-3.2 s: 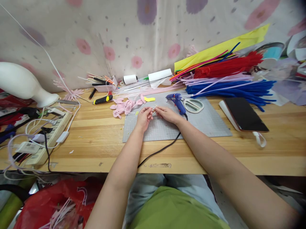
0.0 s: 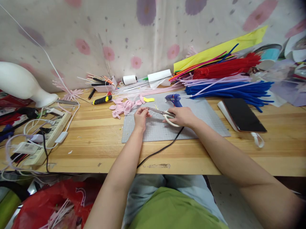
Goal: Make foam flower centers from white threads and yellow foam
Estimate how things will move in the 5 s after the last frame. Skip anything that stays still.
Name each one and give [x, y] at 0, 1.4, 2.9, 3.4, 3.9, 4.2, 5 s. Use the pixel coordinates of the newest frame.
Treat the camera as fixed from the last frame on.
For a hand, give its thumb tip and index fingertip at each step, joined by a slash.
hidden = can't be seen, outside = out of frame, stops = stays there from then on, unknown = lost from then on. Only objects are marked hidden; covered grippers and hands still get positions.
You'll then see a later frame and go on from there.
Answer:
white-handled scissors: [165, 114] [166, 113] [165, 113] [164, 114] [165, 113] [171, 110] [192, 101]
right hand: [165, 119]/[171, 117] [166, 117]/[170, 115] [165, 117]/[169, 115] [165, 117]/[169, 116] [165, 116]/[170, 116] [167, 112]/[173, 115] [192, 103]/[196, 101]

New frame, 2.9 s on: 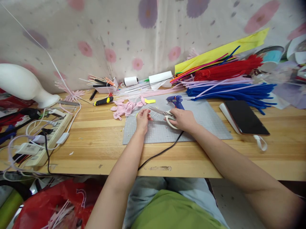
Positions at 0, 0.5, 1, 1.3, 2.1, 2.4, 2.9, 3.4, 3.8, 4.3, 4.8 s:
white-handled scissors: [166, 115] [166, 115] [166, 115] [172, 112] [194, 102] [194, 102] [196, 103] stops
small bunch of white threads: [147, 111] [147, 110] [147, 109] [145, 111] [143, 110] [143, 110] [147, 107] [149, 103] [145, 103] [140, 103] [135, 103]
left hand: [149, 110]/[149, 111] [150, 110]/[149, 111] [151, 109]/[150, 111] [147, 108]/[145, 111] [147, 107]/[144, 110] [145, 107]/[145, 112] [151, 107]/[151, 109] [151, 100]/[154, 105] [150, 102]/[152, 103] [153, 89]/[157, 98] [137, 100]/[135, 105]
right hand: [166, 118]/[171, 116] [166, 119]/[170, 117] [167, 118]/[171, 117] [168, 114]/[175, 116] [193, 105]/[197, 103] [194, 104]/[197, 99] [196, 102]/[197, 97] [198, 103]/[200, 98] [198, 104]/[199, 99] [198, 104]/[199, 99] [193, 102]/[194, 108]

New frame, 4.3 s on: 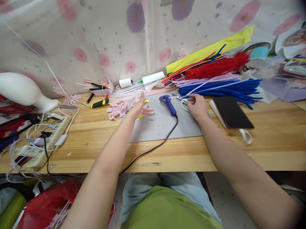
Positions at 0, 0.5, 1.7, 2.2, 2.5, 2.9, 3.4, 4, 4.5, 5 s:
small bunch of white threads: [133, 104] [129, 104] [126, 114] [125, 113] [127, 112] [127, 112] [119, 113] [127, 108] [137, 117] [139, 115]
left hand: [143, 90]/[149, 98] [130, 102]/[129, 106] [126, 117]/[126, 116] [127, 114]/[126, 114] [127, 115]/[127, 115] [126, 115]/[125, 115] [120, 114]/[120, 114] [128, 110]/[128, 114] [141, 116]/[138, 118] [141, 117]/[141, 118]
right hand: [188, 102]/[189, 97] [183, 101]/[185, 106] [163, 116]/[169, 121] [145, 112]/[146, 112] [129, 114]/[129, 109] [130, 113]/[130, 108] [144, 110]/[145, 105] [146, 120]/[145, 118] [156, 118]/[156, 117] [162, 109]/[168, 106]

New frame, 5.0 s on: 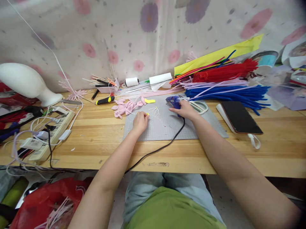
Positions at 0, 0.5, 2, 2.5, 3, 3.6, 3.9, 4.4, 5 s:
blue hot glue gun: [175, 102] [173, 104] [164, 110] [164, 109] [164, 110] [164, 110] [166, 109] [182, 100] [178, 103]
small bunch of white threads: [146, 114] [143, 114] [144, 113] [144, 113] [143, 114] [143, 114] [143, 113] [136, 113] [131, 112]
left hand: [148, 116]/[147, 117] [146, 113]/[141, 111] [148, 114]/[142, 111] [148, 114]/[142, 111] [148, 114]/[141, 111] [149, 114]/[141, 107] [149, 114]/[139, 105] [141, 111]/[131, 105] [135, 110]/[127, 107]
right hand: [169, 109]/[175, 107] [168, 108]/[168, 111] [159, 115]/[164, 118] [160, 114]/[162, 115] [160, 115]/[161, 115] [160, 115]/[161, 115] [161, 114]/[163, 116] [176, 103]/[181, 106] [171, 113]/[175, 113]

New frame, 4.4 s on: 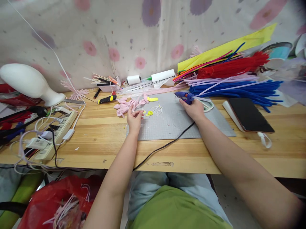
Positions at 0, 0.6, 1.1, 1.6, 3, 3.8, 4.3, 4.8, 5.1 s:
small bunch of white threads: [138, 111] [133, 111] [134, 112] [137, 111] [148, 113] stops
left hand: [144, 110]/[133, 103] [137, 108]/[129, 106] [138, 108]/[131, 106] [140, 109]/[134, 106] [153, 115]/[150, 111] stops
right hand: [180, 100]/[184, 103] [174, 111]/[179, 111] [148, 114]/[145, 116] [150, 109]/[151, 108] [152, 112]/[156, 110] [151, 112]/[155, 111] [154, 110]/[157, 109] [152, 112]/[155, 111] [153, 115]/[153, 110]

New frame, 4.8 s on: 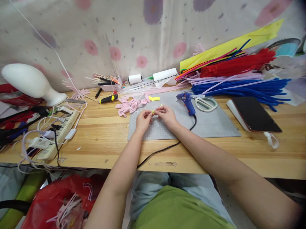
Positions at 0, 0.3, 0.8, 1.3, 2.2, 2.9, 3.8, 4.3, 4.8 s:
right hand: [154, 112]/[157, 110] [155, 114]/[155, 110] [154, 113]/[152, 112] [152, 114]/[151, 113] [154, 113]/[154, 113] [155, 113]/[153, 114] [156, 113]/[154, 113] [156, 112]/[155, 112] [156, 111]/[157, 110]

